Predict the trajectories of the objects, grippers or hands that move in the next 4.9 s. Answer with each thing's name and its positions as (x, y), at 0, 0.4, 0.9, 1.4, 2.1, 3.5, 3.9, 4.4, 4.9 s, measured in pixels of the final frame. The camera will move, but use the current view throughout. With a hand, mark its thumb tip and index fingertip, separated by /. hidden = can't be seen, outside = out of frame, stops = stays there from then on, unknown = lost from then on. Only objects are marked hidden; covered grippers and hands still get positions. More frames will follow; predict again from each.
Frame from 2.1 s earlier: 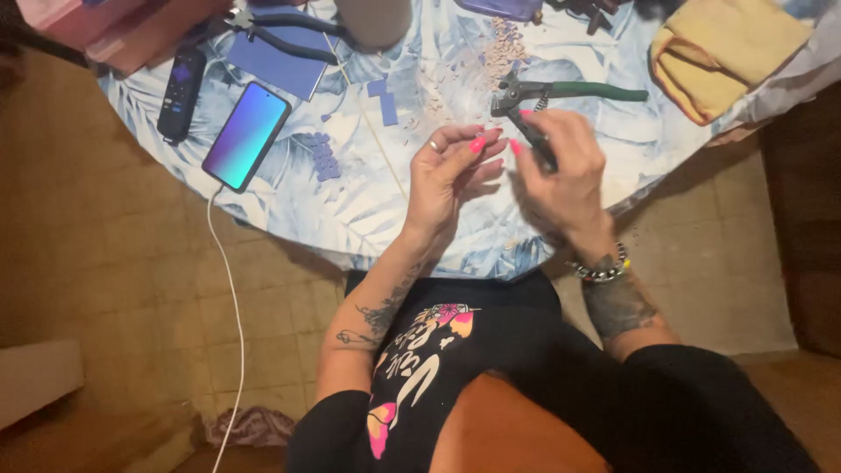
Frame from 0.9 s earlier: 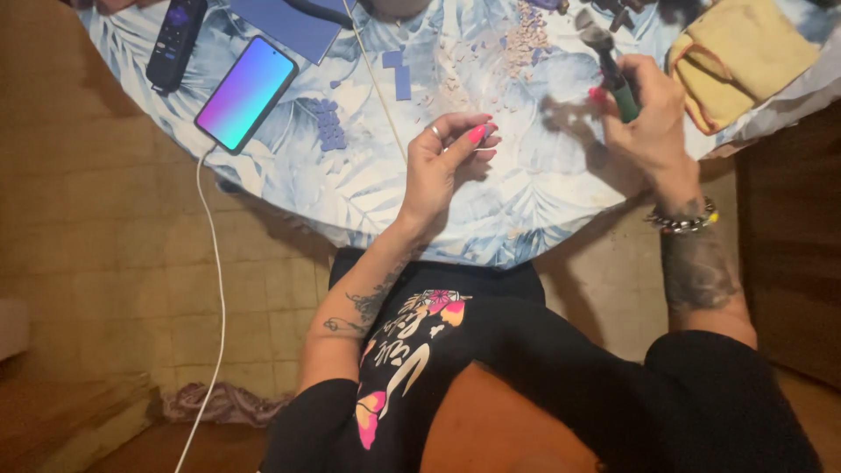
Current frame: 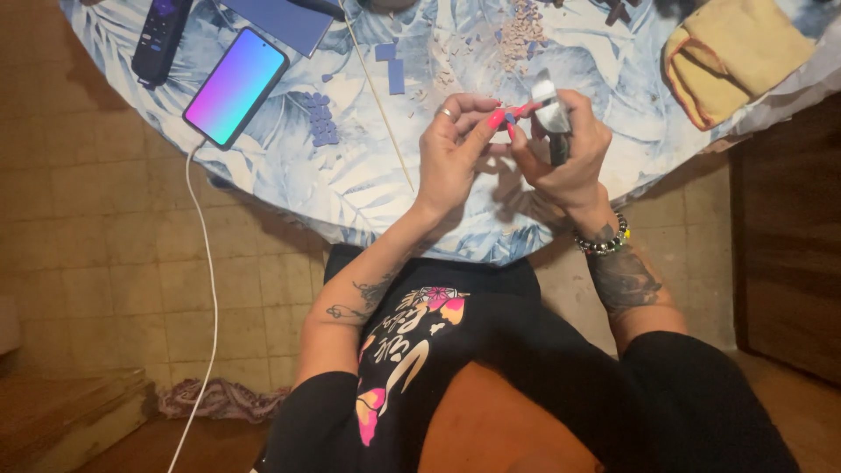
small blue tile piece: (509, 117) (514, 123) (500, 107) (498, 104) (501, 104) (502, 93) (499, 92) (501, 100) (504, 106)
left hand: (499, 117)/(492, 110) (509, 118)/(516, 135) (491, 105)/(475, 135) (490, 102)/(478, 131) (493, 104)/(481, 123) (494, 93)/(481, 120) (492, 94)/(474, 129) (493, 100)/(479, 122) (496, 104)/(480, 125)
right hand: (517, 126)/(539, 105) (510, 130)/(545, 106) (583, 137)/(577, 134) (566, 143)/(565, 119) (572, 132)/(577, 120) (583, 132)/(589, 125) (581, 130)/(572, 111) (579, 132)/(574, 115) (582, 133)/(583, 125)

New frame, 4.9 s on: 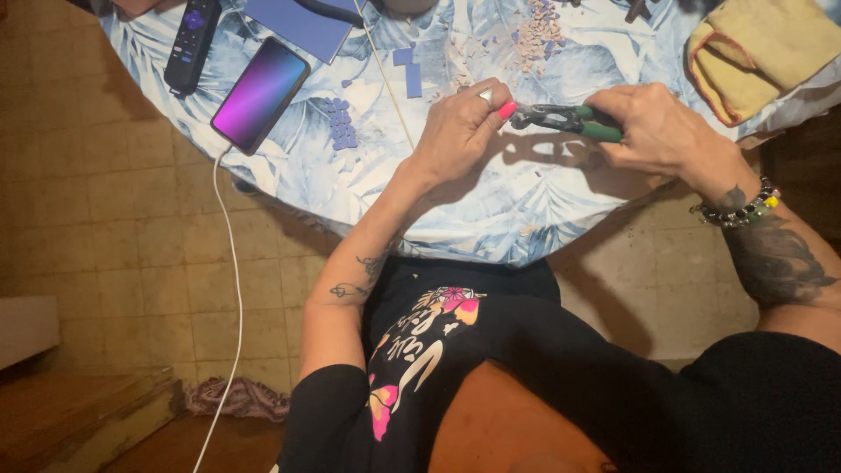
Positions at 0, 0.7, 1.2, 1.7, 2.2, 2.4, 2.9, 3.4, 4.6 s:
green-handled tile nippers: (561, 118) (560, 119) (600, 108) (606, 102) (581, 91) stops
small blue tile piece: (515, 106) (517, 108) (505, 112) (426, 125) (346, 138) (327, 134) (339, 86) (355, 88) (347, 89)
left hand: (507, 104)/(491, 125) (508, 105)/(493, 126) (500, 110)/(485, 138) (434, 146)/(432, 169) (337, 136)/(351, 153) (312, 134)/(330, 148) (248, 125)/(284, 135) (265, 128)/(296, 139) (267, 128)/(299, 143)
right hand: (597, 132)/(597, 124) (584, 139)/(600, 131) (578, 142)/(626, 93) (570, 134)/(615, 81) (352, 142)/(341, 136) (328, 135)/(320, 134) (341, 90)/(346, 84) (358, 93)/(355, 81) (348, 90)/(353, 83)

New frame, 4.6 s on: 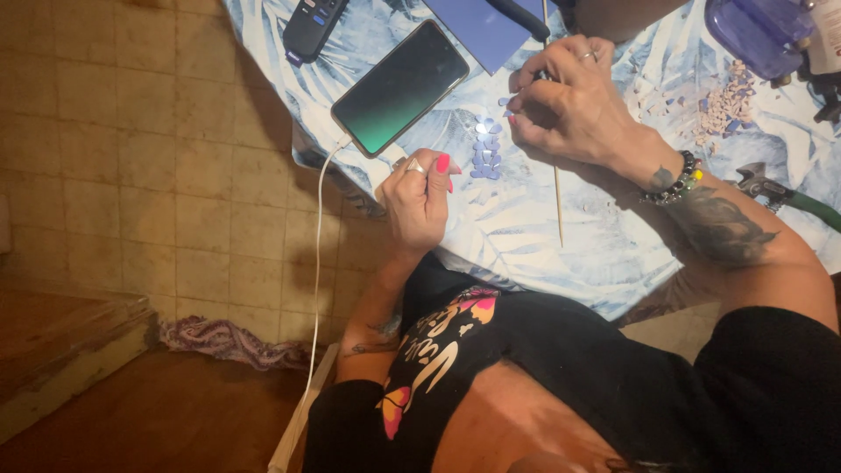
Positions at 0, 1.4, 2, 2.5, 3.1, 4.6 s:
wooden skewer: (552, 125) (552, 125) (552, 125) (552, 125) (552, 125) (653, 168)
left hand: (438, 160)/(455, 174) (439, 161)/(454, 173) (438, 161)/(453, 174) (438, 161)/(453, 174) (436, 162)/(453, 174) (450, 136)/(449, 122)
right hand: (511, 114)/(518, 108) (501, 122)/(507, 114) (505, 119)/(507, 115) (507, 117)/(504, 112) (520, 117)/(509, 101) (540, 134)/(523, 127)

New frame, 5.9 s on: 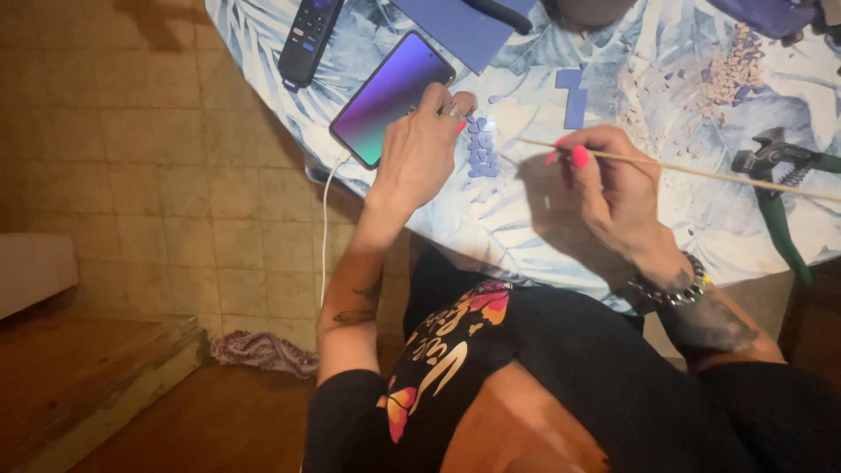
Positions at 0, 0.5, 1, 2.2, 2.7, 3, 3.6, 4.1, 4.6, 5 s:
green-handled tile nippers: (782, 171) (782, 171) (782, 171) (782, 171) (783, 172) outside (784, 178) (694, 177) (705, 177) (707, 180)
small blue tile piece: hidden hidden hidden hidden (732, 236) (749, 234) (771, 235) (767, 214) (750, 206) (766, 211)
wooden skewer: (683, 169) (720, 202) (634, 95) (749, 129) stops
left hand: (439, 128)/(463, 112) (433, 129)/(464, 113) (455, 114)/(462, 108) (777, 248)/(754, 251) (736, 234)/(715, 245) (755, 225)/(728, 232) (782, 224)/(750, 231) (766, 209)/(736, 216) (752, 203)/(730, 207) (765, 215)/(735, 219)
right hand: (576, 152)/(564, 141) (627, 178)/(615, 169) (591, 201)/(611, 203) (766, 244)/(737, 258) (782, 215)/outside outside (789, 233)/(800, 214) (738, 241)/(742, 200) (757, 231)/(760, 212) (761, 234)/(762, 214)

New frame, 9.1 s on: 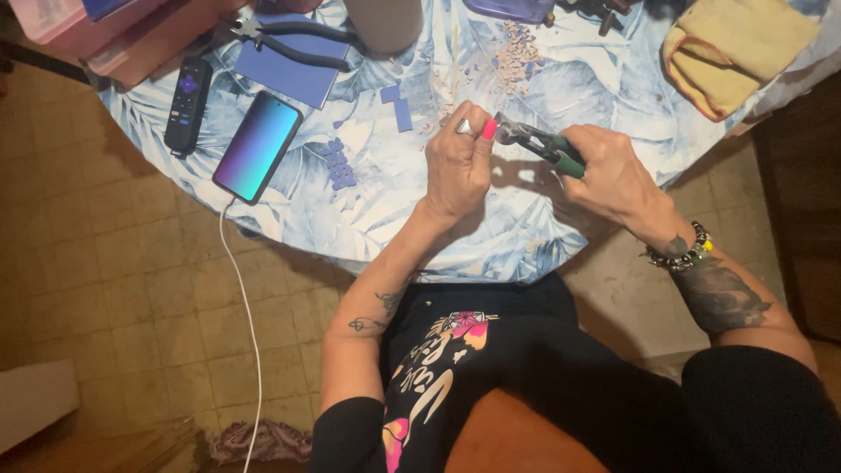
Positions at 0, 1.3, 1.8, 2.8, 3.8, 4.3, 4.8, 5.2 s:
small blue tile piece: (497, 125) (512, 139) (505, 135) (501, 144) stops
left hand: (487, 126)/(487, 147) (503, 137)/(504, 153) (498, 134)/(498, 148) (492, 139)/(487, 157) (491, 137)/(486, 154) (488, 137)/(489, 156) (486, 137)/(485, 158) (485, 138)/(483, 163)
right hand: (561, 161)/(558, 150) (568, 180)/(566, 153) (558, 175)/(559, 148) (573, 167)/(583, 141) (569, 167)/(571, 138) (570, 164)/(570, 142) (574, 160)/(569, 141) (575, 158)/(569, 143)

